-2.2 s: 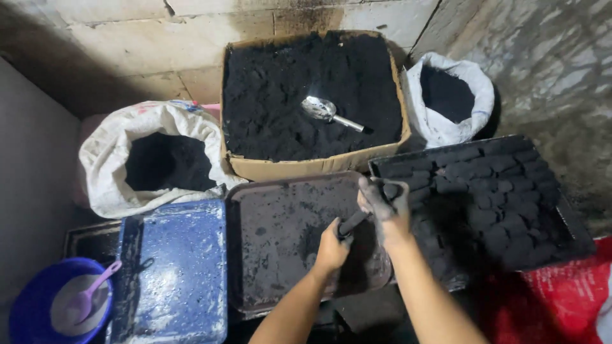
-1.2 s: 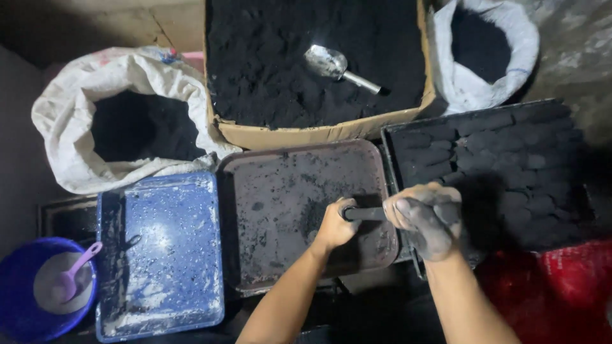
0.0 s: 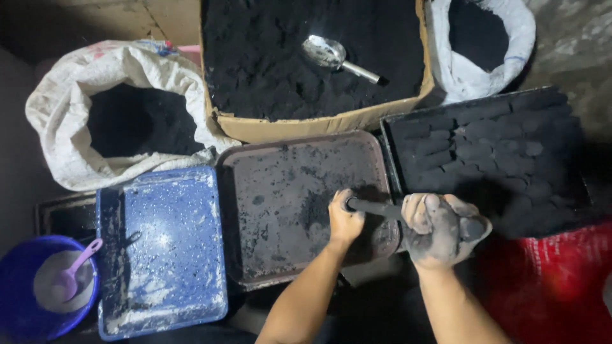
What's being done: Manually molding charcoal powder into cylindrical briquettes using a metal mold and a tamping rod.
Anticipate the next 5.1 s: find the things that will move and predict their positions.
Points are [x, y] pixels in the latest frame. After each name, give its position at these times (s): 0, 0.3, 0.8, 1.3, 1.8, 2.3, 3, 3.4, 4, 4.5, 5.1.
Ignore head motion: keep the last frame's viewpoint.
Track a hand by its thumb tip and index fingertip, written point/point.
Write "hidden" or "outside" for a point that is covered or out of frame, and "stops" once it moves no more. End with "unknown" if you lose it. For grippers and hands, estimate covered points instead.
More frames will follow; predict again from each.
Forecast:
dark tamping rod: [387, 210] [381, 185] [384, 184] [388, 205] [416, 217] [495, 240] [511, 247] [478, 244] [426, 223] [388, 203] [376, 176]
left hand: [357, 208]/[358, 204] [360, 206]/[358, 204] [360, 207]/[355, 200] [341, 217]/[347, 211] [340, 215]/[349, 209] [332, 213]/[352, 209] [333, 214]/[354, 203] [328, 214]/[352, 198] [339, 225]/[347, 194] [361, 215]/[358, 199] [357, 205]/[355, 204]
right hand: [451, 195]/[441, 191] [416, 171]/[423, 178] [433, 169]/[430, 162] [418, 175]/[426, 179] [471, 188]/[475, 199] outside/[606, 279] outside/[607, 287] [573, 237]/[560, 274] [479, 204]/[481, 223] [423, 189]/[441, 190] [413, 170]/[422, 184]

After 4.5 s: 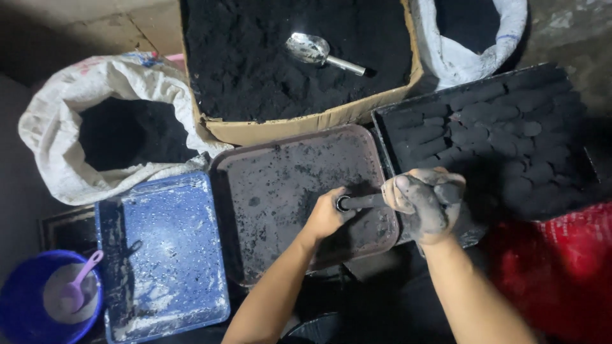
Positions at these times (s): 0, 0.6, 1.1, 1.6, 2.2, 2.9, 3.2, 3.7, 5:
dark tamping rod: [373, 201] [358, 175] [364, 207] [358, 176] [355, 156] [388, 238] [374, 206] [357, 175] [375, 186]
left hand: [356, 213]/[352, 197] [352, 203]/[350, 202] [349, 209]/[353, 198] [355, 210]/[352, 206] [355, 205]/[353, 200] stops
right hand: [408, 184]/[424, 184] [394, 165]/[404, 179] [391, 229]/[393, 234] [374, 155]/[377, 165] [389, 161]/[391, 154] [424, 264]/[436, 265] [401, 216]/[420, 229] [382, 172]/[402, 181] [401, 167]/[412, 164]

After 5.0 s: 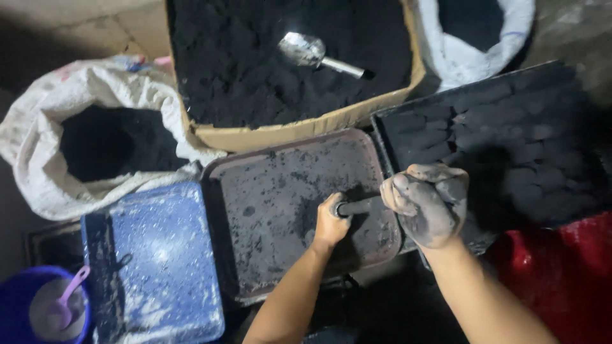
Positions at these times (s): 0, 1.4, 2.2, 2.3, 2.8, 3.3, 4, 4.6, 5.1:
dark tamping rod: [370, 204] [360, 227] [340, 209] [342, 215] [388, 240] [372, 230] [337, 211] [335, 190] [350, 240]
right hand: [399, 183]/[410, 181] [404, 217]/[414, 244] [362, 227]/[380, 248] [357, 231]/[379, 260] [461, 269]/[487, 282] [482, 243]/[465, 267] [373, 235]/[378, 237] [375, 184]/[372, 182] [394, 291]/[405, 302]

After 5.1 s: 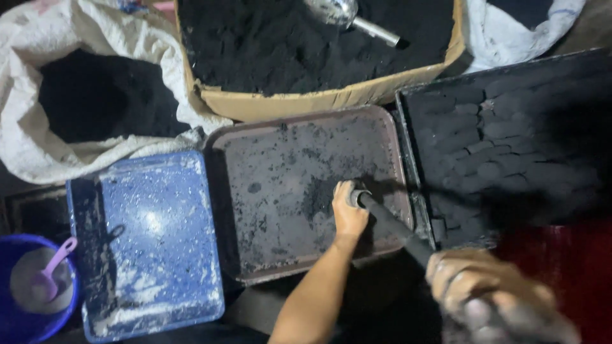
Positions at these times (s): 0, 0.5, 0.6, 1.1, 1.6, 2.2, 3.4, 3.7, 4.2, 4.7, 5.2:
dark tamping rod: [406, 237] [397, 217] [399, 206] [392, 168] [395, 212] [417, 220] [432, 223] [430, 222] [398, 183] [371, 211] [417, 226]
left hand: [360, 196]/[360, 186] [360, 197]/[360, 197] [361, 196]/[359, 196] [364, 193]/[360, 191] [359, 199]/[360, 199] [359, 201]/[360, 197] [365, 200]/[364, 191] stops
right hand: [473, 308]/[475, 318] [477, 249]/[446, 263] [527, 226]/[459, 242] [451, 163]/[469, 176] [448, 230]/[453, 253] [468, 220]/[487, 247] [503, 218]/[499, 227] [519, 219]/[475, 215] [443, 210]/[465, 216] [440, 245]/[419, 226] [473, 222]/[510, 265]

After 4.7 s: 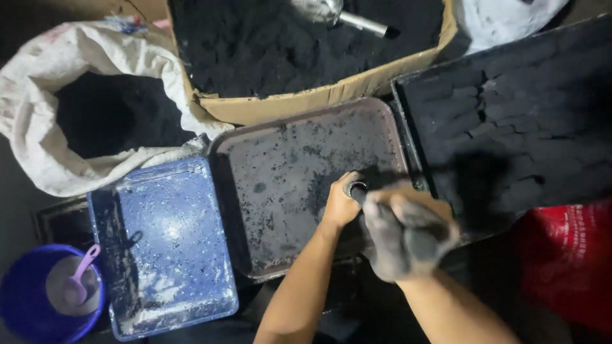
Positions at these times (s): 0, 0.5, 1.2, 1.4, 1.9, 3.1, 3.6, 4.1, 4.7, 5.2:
dark tamping rod: [363, 197] [399, 205] [395, 174] [401, 181] [407, 214] [394, 188] [405, 214] [372, 188] [404, 182] [422, 199]
right hand: [434, 226]/[410, 207] [453, 197]/[489, 236] [468, 174]/[459, 200] [502, 190]/[483, 190] [445, 229]/[466, 256] [443, 199]/[445, 231] [469, 214]/[481, 253] [416, 179]/[443, 191] [471, 164]/[463, 204] [481, 220]/[484, 253]

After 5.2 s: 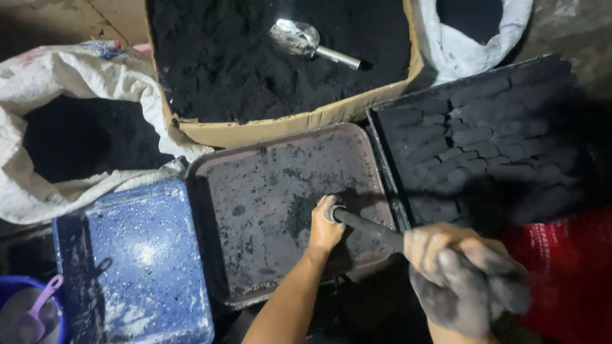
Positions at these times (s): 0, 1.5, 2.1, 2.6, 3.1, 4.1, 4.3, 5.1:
dark tamping rod: [387, 235] [360, 252] [347, 207] [373, 255] outside [335, 269] [337, 259] [367, 245]
cylindrical metal mold: [335, 213] [340, 212] [336, 216] [336, 214] [325, 248] [243, 292] [231, 274] [232, 234]
left hand: [338, 217]/[342, 208] [342, 214]/[345, 193] [346, 212]/[342, 201] [338, 216]/[342, 195] [340, 245]/[332, 246] [209, 274]/[248, 267] [207, 265]/[239, 255] [238, 216]/[237, 227]
right hand: [438, 257]/[445, 287] [388, 271]/[409, 299] [367, 215]/[397, 226] [423, 273]/[432, 290] outside [322, 321]/[310, 303] [325, 317]/[312, 292] [366, 291]/[370, 286]

